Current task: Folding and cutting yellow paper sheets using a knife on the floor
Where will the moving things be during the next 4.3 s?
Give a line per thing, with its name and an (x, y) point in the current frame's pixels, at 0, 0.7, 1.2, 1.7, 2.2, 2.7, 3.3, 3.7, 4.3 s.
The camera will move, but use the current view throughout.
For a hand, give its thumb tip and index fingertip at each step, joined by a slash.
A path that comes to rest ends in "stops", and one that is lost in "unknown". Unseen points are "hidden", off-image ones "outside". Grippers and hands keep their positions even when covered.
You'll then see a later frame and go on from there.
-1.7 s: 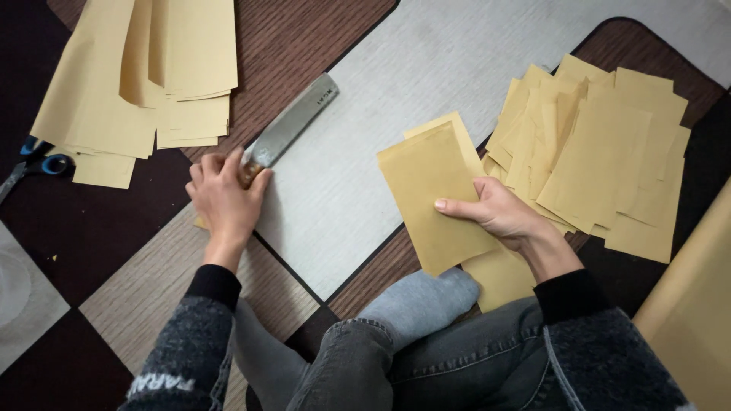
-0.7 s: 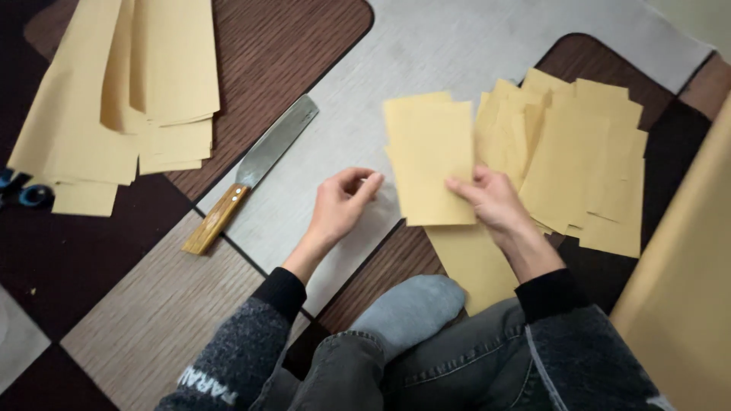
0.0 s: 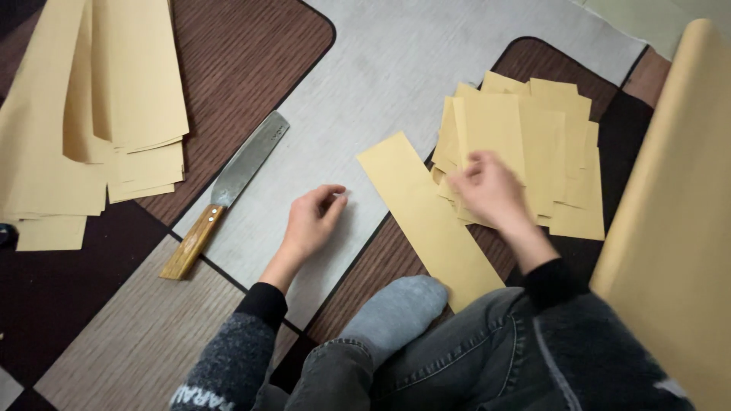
long yellow paper strip: (429, 219) (411, 205) (424, 214) (373, 190) (298, 173) (360, 201) (363, 201) (373, 209) (370, 211)
left hand: (343, 203)/(344, 191) (351, 206)/(345, 185) (361, 178)/(345, 162) (309, 152)/(301, 140) (196, 142)/(177, 146) (390, 238)/(384, 227) (414, 248)/(390, 221) (344, 221)/(340, 185) (332, 227)/(337, 196)
right hand: (452, 179)/(472, 162) (397, 230)/(410, 187) (371, 252)/(369, 212) (398, 213)/(418, 172) (412, 207)/(417, 200) (410, 196)/(413, 196) (404, 205)/(413, 209) (412, 207)/(415, 211) (413, 207)/(417, 211)

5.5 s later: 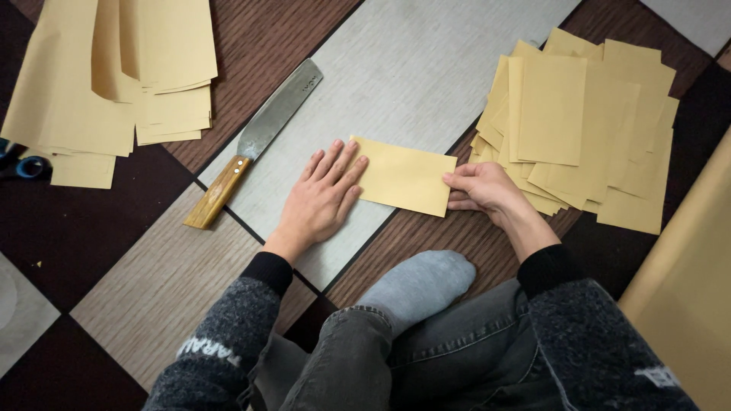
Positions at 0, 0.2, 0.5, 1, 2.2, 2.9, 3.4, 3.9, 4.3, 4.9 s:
long yellow paper strip: (400, 176) (399, 177) (401, 176) (414, 182) (426, 176) stops
left hand: (360, 188)/(369, 157) (360, 189)/(369, 157) (361, 189)/(369, 157) (377, 195)/(383, 163) (372, 213)/(374, 177) (374, 216)/(376, 177) (375, 217)/(376, 177) (374, 220)/(376, 179) (366, 189)/(374, 165) (370, 195)/(368, 176)
right hand: (445, 175)/(449, 180) (447, 176)/(449, 180) (445, 177)/(450, 181) (474, 169)/(482, 172) (377, 177)/(374, 153) (378, 170)/(370, 159) (378, 167)/(371, 155) (384, 158)/(377, 143) (382, 165)/(372, 151) (383, 162)/(373, 150)

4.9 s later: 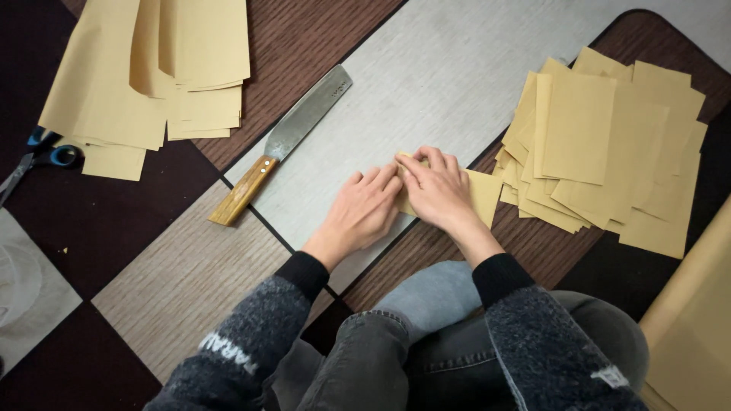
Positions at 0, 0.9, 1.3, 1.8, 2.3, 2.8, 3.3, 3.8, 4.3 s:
long yellow paper strip: (450, 194) (445, 192) (432, 191) (431, 209) (441, 197) (436, 197) (423, 214) (419, 215) (444, 189)
left hand: (394, 208)/(394, 189) (380, 247)/(384, 228) (369, 227)/(375, 217) (393, 198)/(381, 182) (396, 157)/(391, 171) (390, 150)/(385, 165) (417, 158)/(413, 156) (405, 159)/(409, 158) (274, 174)/(255, 147)
right hand: (409, 174)/(399, 161) (409, 173)/(399, 160) (432, 183)/(434, 152) (434, 214)/(456, 179) (453, 193)/(454, 187) (446, 204)/(443, 197) (431, 224)/(437, 225) (429, 231)/(434, 232) (459, 202)/(454, 202)

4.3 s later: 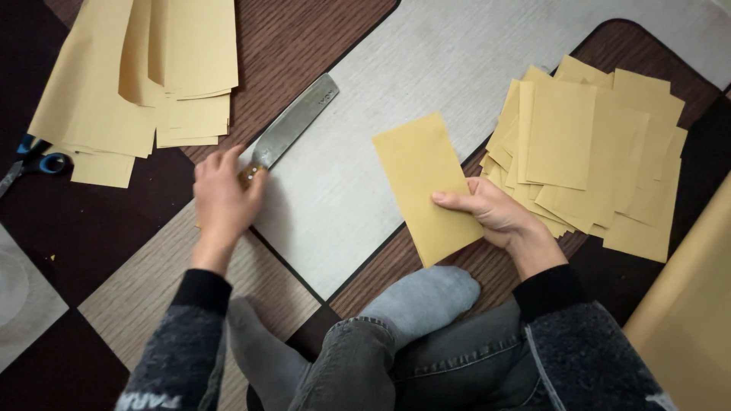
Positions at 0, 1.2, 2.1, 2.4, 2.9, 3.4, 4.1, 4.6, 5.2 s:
knife with wooden handle: (270, 150) (328, 180) (327, 185) (327, 185) (328, 184) (328, 185) (341, 181) (384, 175) (344, 179)
long yellow paper strip: (427, 188) (494, 179) (493, 179) (493, 180) (493, 180) (493, 179) (483, 183) (456, 193) (465, 192)
left hand: (262, 177)/(243, 150) (311, 212)/(300, 189) (310, 216)/(300, 193) (313, 216)/(302, 193) (313, 216)/(303, 194) (313, 215)/(301, 193) (322, 212)/(311, 188) (366, 205)/(356, 179) (326, 207)/(316, 182)
right hand: (442, 200)/(438, 201) (508, 188)/(497, 189) (509, 187)/(499, 186) (509, 188)/(499, 187) (510, 187)/(499, 186) (509, 188)/(499, 188) (499, 195)/(495, 196) (466, 207)/(470, 209) (473, 206)/(476, 206)

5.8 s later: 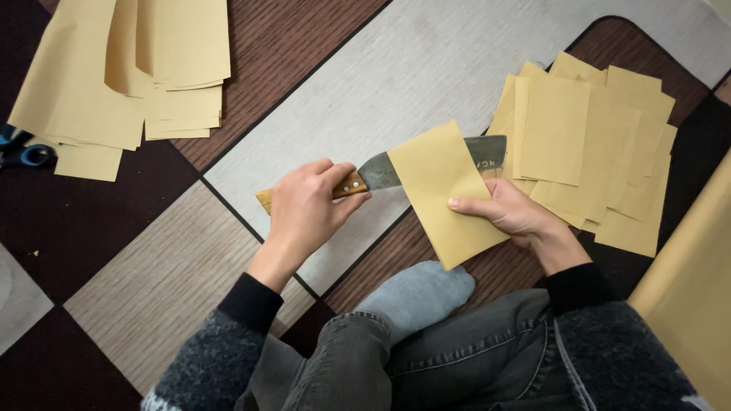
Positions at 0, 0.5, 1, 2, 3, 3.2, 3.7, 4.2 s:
knife with wooden handle: (382, 172) (329, 171) (384, 170) (381, 170) (380, 164) (365, 161) (354, 165) (361, 159)
long yellow paper strip: (448, 193) (462, 184) (450, 189) (443, 190) stops
left hand: (361, 199)/(351, 173) (310, 200)/(300, 172) (361, 197)/(352, 169) (363, 197)/(353, 169) (362, 194)/(354, 165) (342, 190)/(333, 163) (330, 193)/(323, 165) (337, 188)/(329, 159)
right hand: (455, 207)/(459, 207) (469, 198)/(473, 197) (457, 202)/(460, 201) stops

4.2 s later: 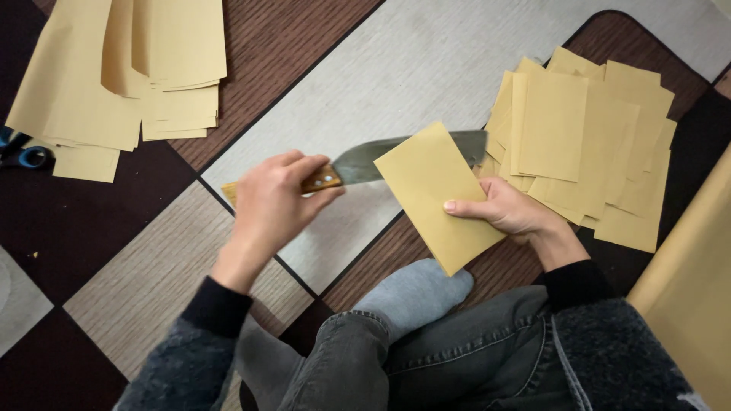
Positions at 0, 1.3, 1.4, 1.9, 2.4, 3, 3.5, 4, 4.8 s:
knife with wooden handle: (356, 166) (334, 168) (353, 170) (353, 161) (268, 124) (261, 133) stops
long yellow paper strip: (440, 196) (438, 200) (436, 204) (438, 207) (449, 191) (443, 204) (492, 208) (577, 149) outside
left hand: (333, 194)/(325, 166) (312, 199)/(304, 170) (329, 199)/(322, 170) (328, 190)/(321, 158) (262, 159)/(240, 142) (390, 142)/(377, 111) (405, 122)/(398, 134) (322, 134)/(313, 127) (215, 124)/(211, 107)
right hand: (450, 208)/(455, 208) (450, 214)/(456, 213) (449, 214)/(455, 213) (447, 219)/(455, 219) (444, 207)/(449, 205) (438, 214)/(443, 213) (445, 196)/(448, 194) (527, 155)/(535, 157) (495, 143)/(496, 130)

